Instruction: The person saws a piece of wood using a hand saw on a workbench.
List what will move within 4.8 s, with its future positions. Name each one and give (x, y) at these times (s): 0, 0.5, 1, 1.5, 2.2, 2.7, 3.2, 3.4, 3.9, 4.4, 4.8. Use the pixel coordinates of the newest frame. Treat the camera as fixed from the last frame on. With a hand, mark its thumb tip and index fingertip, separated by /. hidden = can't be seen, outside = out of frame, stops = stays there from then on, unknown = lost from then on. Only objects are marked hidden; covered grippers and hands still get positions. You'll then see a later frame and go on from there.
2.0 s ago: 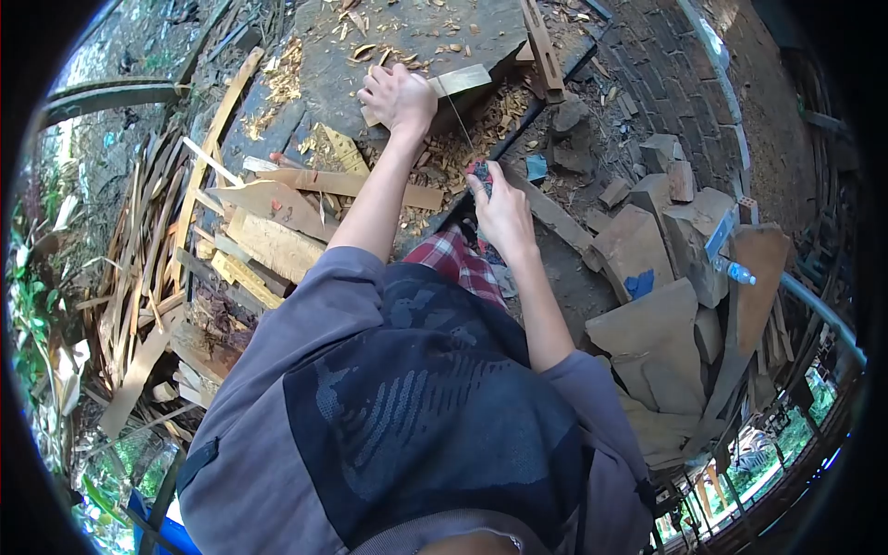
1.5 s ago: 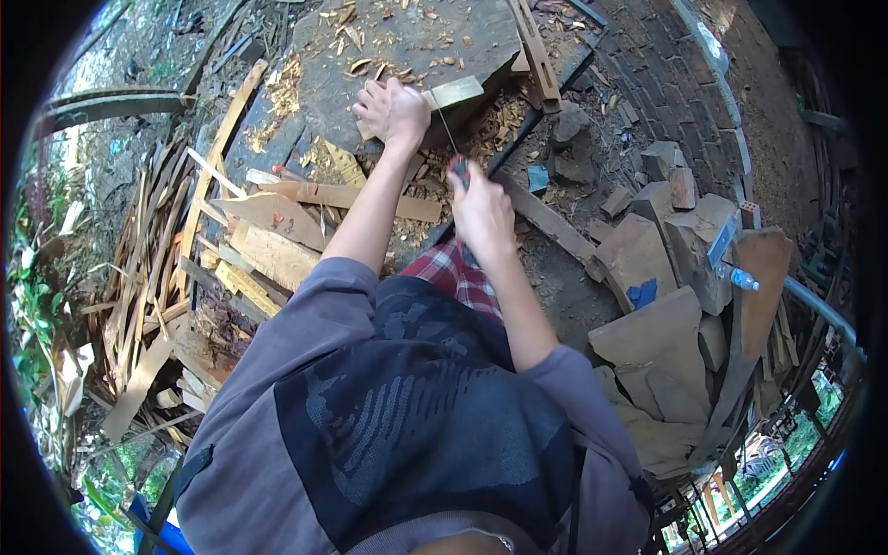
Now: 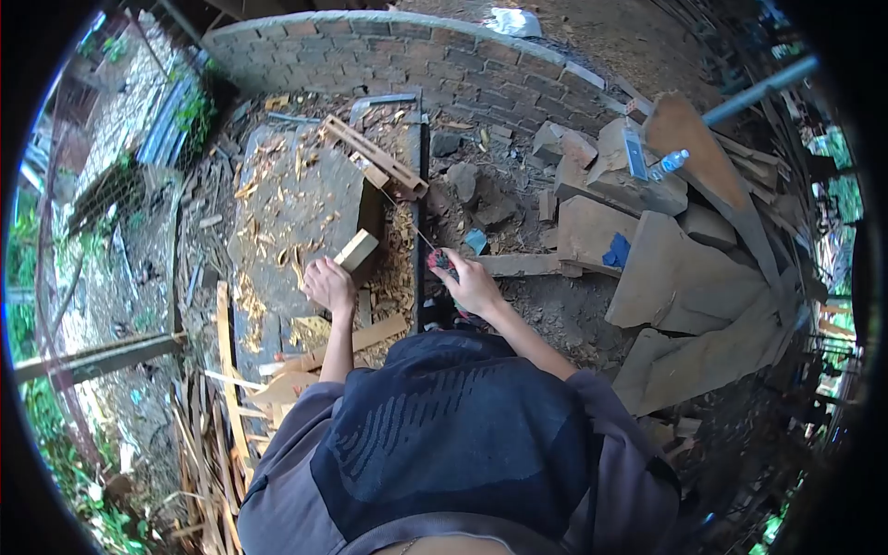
hand saw with red and black handle: (425, 240) (442, 230) (444, 240) (443, 254) (509, 280) (545, 288) (497, 325) (472, 372) (439, 472) (453, 507) (437, 547)
pale rectangular piece of wood: (343, 262) (341, 257) (343, 257) (341, 264) (368, 399) (360, 473) (418, 526) (427, 533) outside outside outside
left hand: (328, 258)/(323, 261) (327, 252)/(324, 257) (346, 255)/(329, 256) (347, 276)/(333, 256) (377, 405)/(356, 403) (370, 474)/(351, 481) (421, 521)/(410, 527) (429, 529)/(421, 537) (386, 554)/outside outside outside
right hand: (435, 269)/(443, 248) (452, 258)/(463, 239) (452, 267)/(464, 250) (454, 279)/(464, 262) (528, 311)/(526, 295) (553, 308)/(553, 298) (514, 347)/(515, 331) (486, 390)/(488, 371) (454, 485)/(455, 469) (467, 518)/(469, 502) (452, 552)/(449, 541)

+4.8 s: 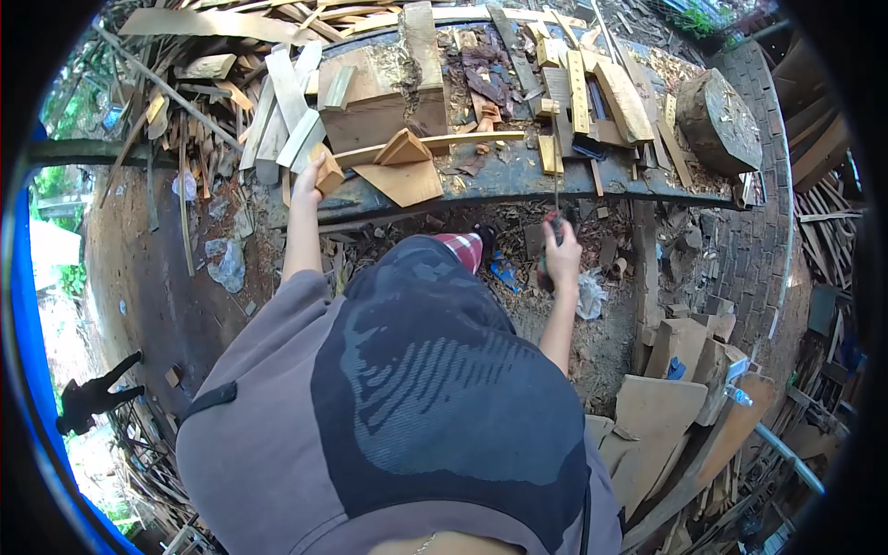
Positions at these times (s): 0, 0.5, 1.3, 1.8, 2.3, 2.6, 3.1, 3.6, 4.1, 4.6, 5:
hand saw with red and black handle: (556, 203) (535, 245) (451, 91) (447, 80) (445, 79) (442, 66) (440, 66) (442, 70) (457, 78) (355, 74) (327, 121)
pale rectangular piece of wood: (325, 169) (340, 96) (439, 75) (436, 80) (437, 81) (437, 81) (437, 81) (437, 80) (428, 69) stops
left hand: (322, 152)/(328, 154) (343, 96)/(332, 89) (422, 74)/(425, 58) (418, 51)/(402, 43) (420, 53)/(407, 38) (420, 51)/(408, 36) (421, 54)/(406, 35) (420, 52)/(404, 34) (400, 55)/(386, 35) (305, 203)/(288, 203) (334, 289)/(330, 299)
right hand: (547, 225)/(557, 221) (525, 265)/(538, 266) (444, 108)/(458, 110) (446, 93)/(461, 97) (444, 90)/(457, 97) (442, 77)/(456, 85) (441, 80)/(450, 84) (442, 86)/(452, 92) (459, 91)/(466, 90) (372, 92)/(374, 83) (344, 131)/(347, 121)

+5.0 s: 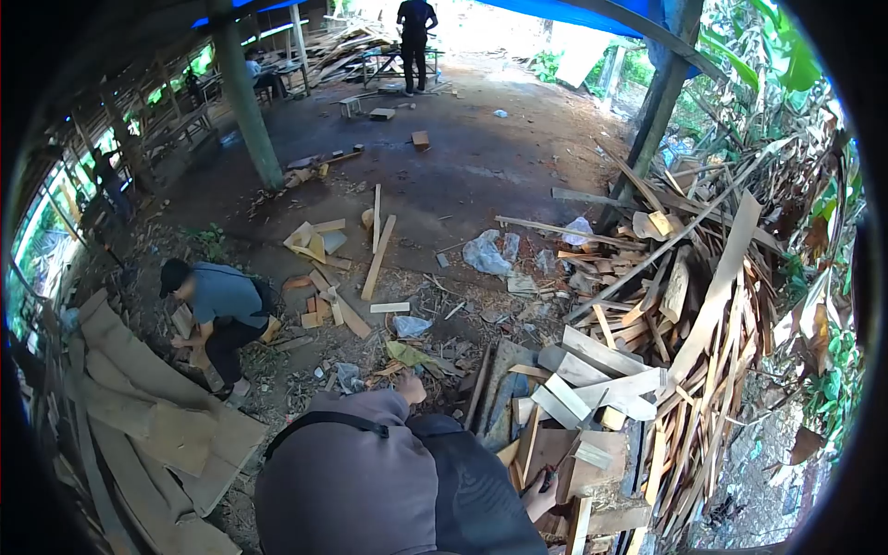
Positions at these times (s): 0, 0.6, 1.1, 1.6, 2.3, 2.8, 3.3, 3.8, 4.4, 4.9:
hand saw with red and black handle: (562, 459) (564, 460) (571, 469) outside outside outside outside outside outside outside
left hand: (420, 392)/(414, 381) (453, 405)/(446, 403) (455, 412)/(447, 409) (591, 474)/(590, 469) (592, 533)/(610, 517) (589, 534)/(610, 523) (596, 538)/(623, 524) stops
right hand: (546, 474)/(554, 474) (546, 474)/(556, 476) (551, 487)/(562, 488) outside outside outside outside outside outside outside

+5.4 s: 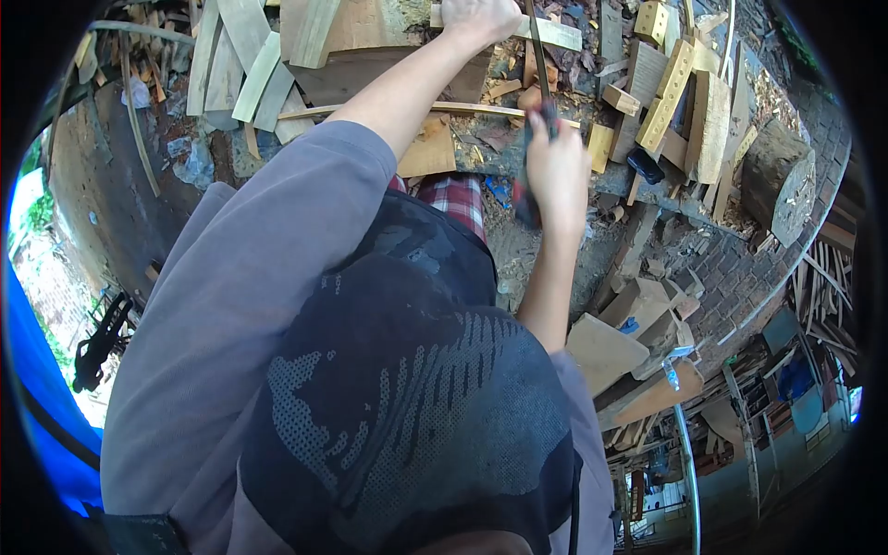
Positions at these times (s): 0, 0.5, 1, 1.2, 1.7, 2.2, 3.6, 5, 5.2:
hand saw with red and black handle: (542, 83) (536, 59) (533, 41) (536, 95) (534, 95) (538, 78) (538, 69) (534, 90) (536, 45)
right hand: (535, 118)/(545, 128) (531, 93)/(540, 105) (525, 63)/(532, 74) (526, 121)/(535, 127) (525, 118)/(533, 131) (525, 117)/(536, 122) (527, 95)/(536, 106) (520, 126)/(531, 126) (522, 74)/(532, 80)

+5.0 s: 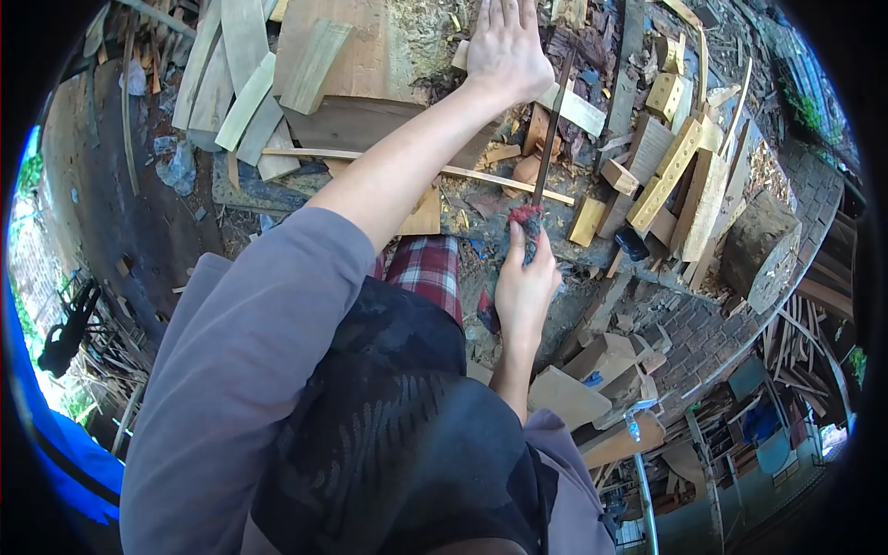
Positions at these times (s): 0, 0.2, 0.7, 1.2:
hand saw with red and black handle: (541, 180) (554, 130) (554, 121) (560, 101)
left hand: (548, 45)/outside (575, 56)/outside (549, 40)/outside (539, 35)/outside
right hand: (520, 222)/(530, 218) (534, 164)/(540, 167) (533, 162)/(538, 164) (540, 133)/(541, 136)

